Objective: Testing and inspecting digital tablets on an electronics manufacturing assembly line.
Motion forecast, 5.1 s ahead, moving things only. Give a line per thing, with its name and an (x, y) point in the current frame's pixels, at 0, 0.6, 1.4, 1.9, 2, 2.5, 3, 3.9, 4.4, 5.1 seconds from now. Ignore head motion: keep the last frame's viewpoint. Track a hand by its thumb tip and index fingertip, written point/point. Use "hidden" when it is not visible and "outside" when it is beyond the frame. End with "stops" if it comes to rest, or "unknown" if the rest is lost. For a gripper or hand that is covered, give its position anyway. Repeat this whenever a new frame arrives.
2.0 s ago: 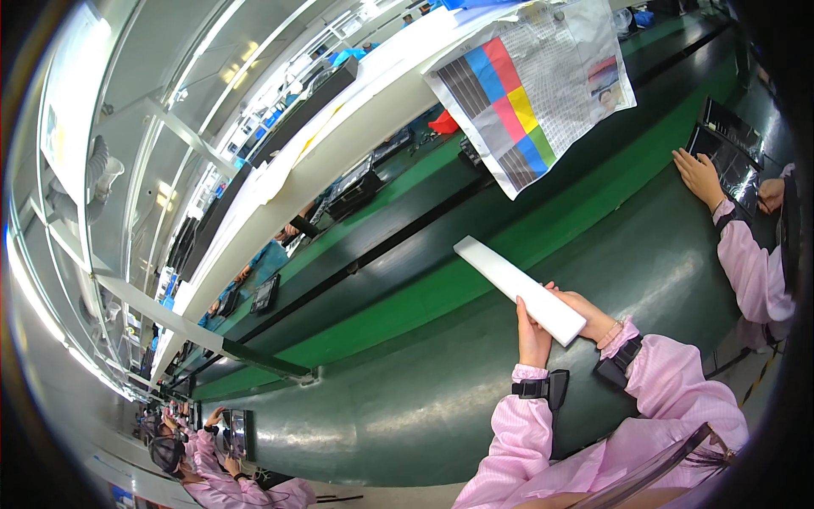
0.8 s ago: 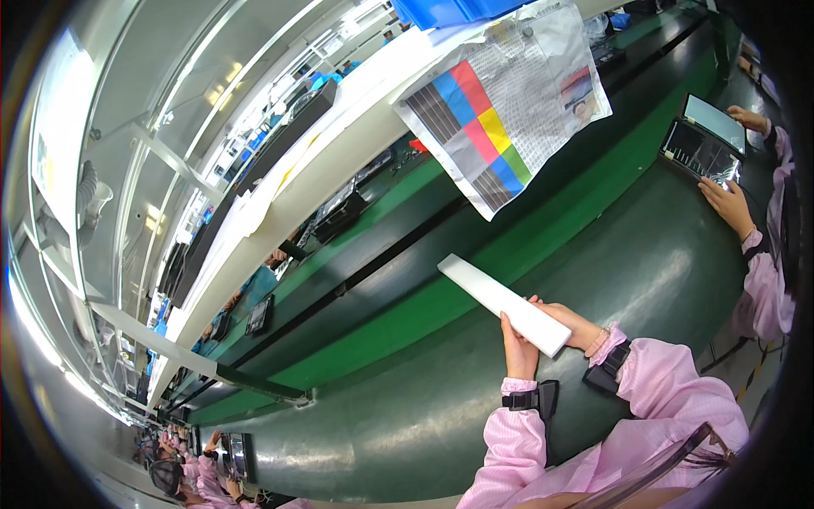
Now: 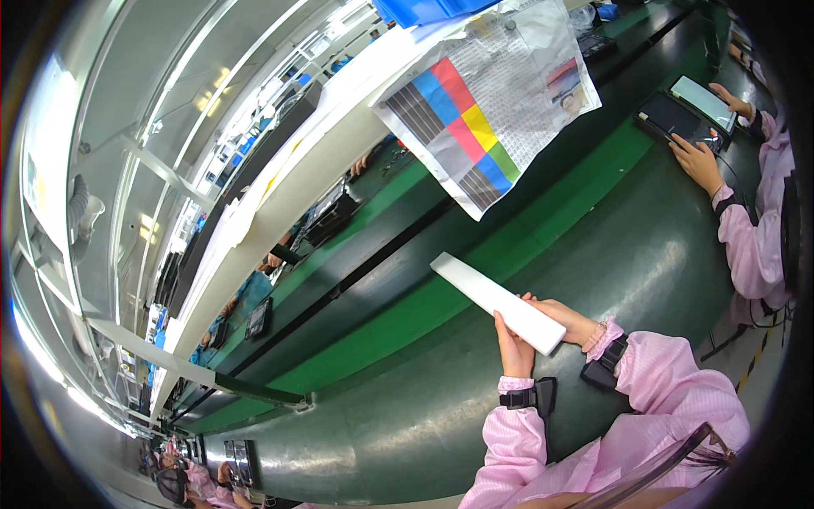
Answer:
white foam strip: (500, 302) (479, 310) (497, 304) (497, 305) (497, 305) (496, 306) (498, 305) stops
left hand: (495, 316)/(520, 299) (468, 327)/(497, 311) (411, 394)/(437, 378) (406, 401)/(430, 384) (404, 401)/(428, 385) (398, 409)/(419, 391) (401, 404)/(420, 385) (489, 322)/(506, 302) (486, 316)/(517, 299) (485, 318)/(517, 304)
right hand: (529, 303)/(515, 313) (656, 386)/(624, 391) (497, 319)/(521, 303) (499, 321)/(523, 304) (499, 321)/(523, 303) (495, 318)/(521, 302) (628, 491)/outside (542, 286)/(508, 281) (517, 297)/(510, 314) (516, 299)/(509, 313)

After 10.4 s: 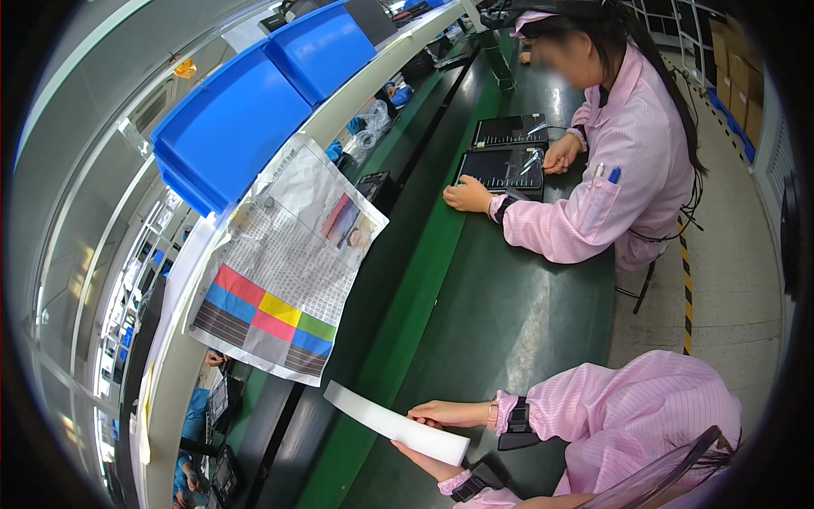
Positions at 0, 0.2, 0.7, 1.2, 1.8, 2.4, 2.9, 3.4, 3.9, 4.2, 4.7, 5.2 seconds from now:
right hand: (409, 416)/(413, 430) (410, 416)/(413, 430) (409, 417)/(414, 430) (409, 417)/(412, 431) (410, 418)/(413, 430) (420, 407)/(419, 418) (417, 407)/(420, 418) (417, 407)/(419, 418) (418, 407)/(419, 417) (419, 405)/(419, 417) (418, 405)/(427, 414) (419, 406)/(420, 417)

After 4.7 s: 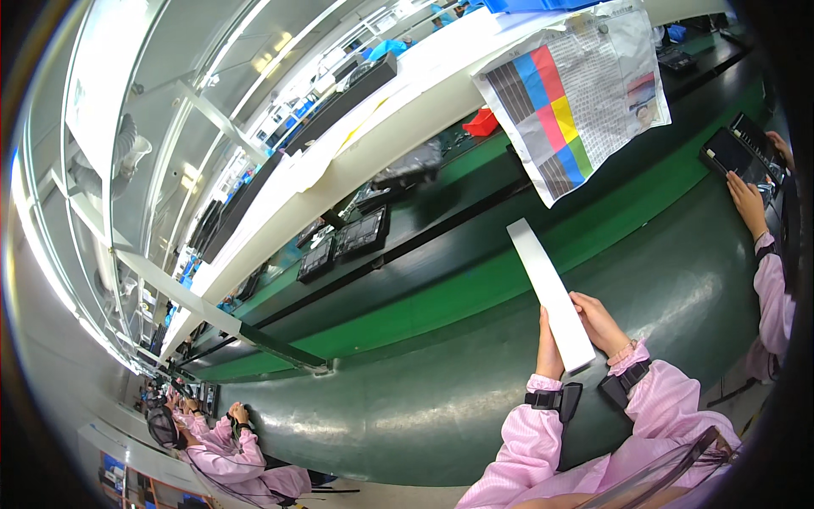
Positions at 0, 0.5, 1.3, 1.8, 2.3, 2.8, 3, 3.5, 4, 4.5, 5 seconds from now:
white foam strip: (552, 294) (552, 295) (551, 295) (551, 296) (551, 296) (552, 296) (552, 296) (551, 296) (552, 297) (552, 297) (536, 350)
left hand: (543, 311)/(570, 305) (542, 313)/(568, 305) (542, 313)/(568, 305) (543, 314)/(566, 306) (541, 313)/(567, 306) (541, 312)/(568, 305) (540, 312)/(567, 306) (539, 313)/(569, 307) (540, 312)/(568, 307) (534, 314)/(563, 309) (528, 364)/(543, 354)
right hand: (575, 296)/(575, 309) (575, 297)/(567, 307) (574, 297)/(567, 307) (574, 297)/(567, 307) (573, 298)/(571, 309) (573, 298)/(573, 311) (573, 296)/(568, 307) (573, 296)/(568, 308) (574, 297)/(569, 309) (569, 299)/(560, 309) (687, 207)/(682, 208)

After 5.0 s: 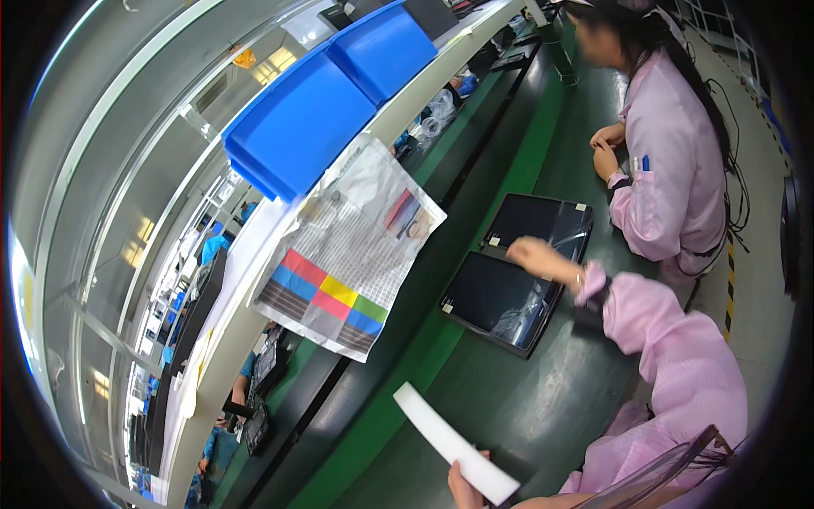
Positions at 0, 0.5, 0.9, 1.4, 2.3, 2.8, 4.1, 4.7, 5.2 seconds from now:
white foam strip: (453, 445) (462, 463) (457, 476) outside outside outside stops
black tablet with screen film: (499, 300) (499, 300) (455, 399) (459, 465) (450, 472) (450, 472) (450, 472) (447, 478) (447, 481)
black tablet with screen film: (541, 229) (529, 247) (516, 326) (517, 385) (517, 398) stops
flat black tray: (499, 305) (499, 305) (458, 402) (462, 466) stops
flat black tray: (538, 234) (527, 252) (514, 330) (515, 389) (515, 402) stops
left hand: (452, 459)/(465, 442) (471, 473)/(429, 470) (472, 465)/(430, 451) outside (438, 498)/(401, 491) (451, 485)/(413, 474) outside/(429, 505) outside/(428, 508) outside
right hand: (514, 256)/(511, 258) (534, 217)/(546, 220) (531, 294)/(536, 290) (532, 362)/(531, 345) (511, 404)/(498, 374) unknown

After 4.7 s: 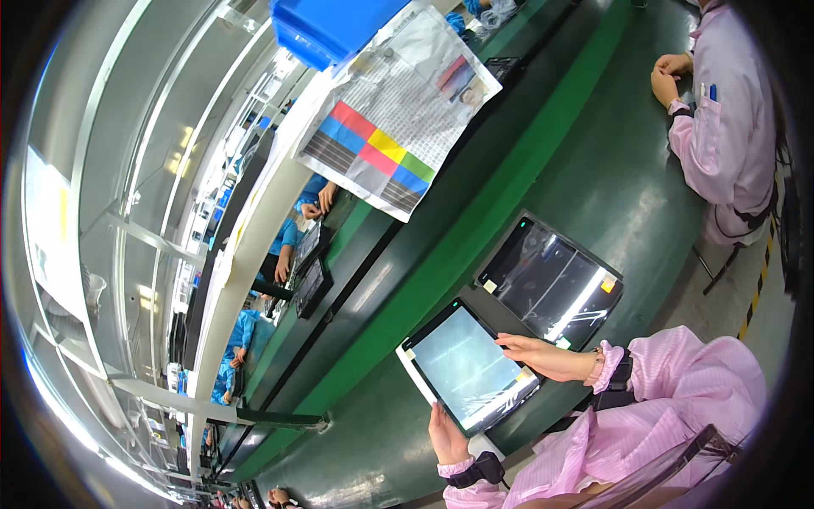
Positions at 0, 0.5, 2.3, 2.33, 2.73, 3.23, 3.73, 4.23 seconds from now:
black tablet with screen film: (468, 366) (468, 369) (430, 206) (428, 200) (421, 186) (420, 190) (428, 195) (473, 244)
left hand: (433, 410)/(443, 401) (433, 413)/(440, 405) (420, 315)/(412, 295) (424, 310)/(420, 293) (447, 282)/(441, 275) (446, 283)/(438, 279) (441, 284)/(435, 281) (438, 275)/(443, 267)
right hand: (507, 356)/(496, 347) (506, 360)/(497, 349) (490, 153)/(464, 172) (487, 148)/(462, 167) (465, 132)/(445, 150) (461, 135)/(442, 156) (476, 140)/(455, 160) (533, 184)/(531, 209)

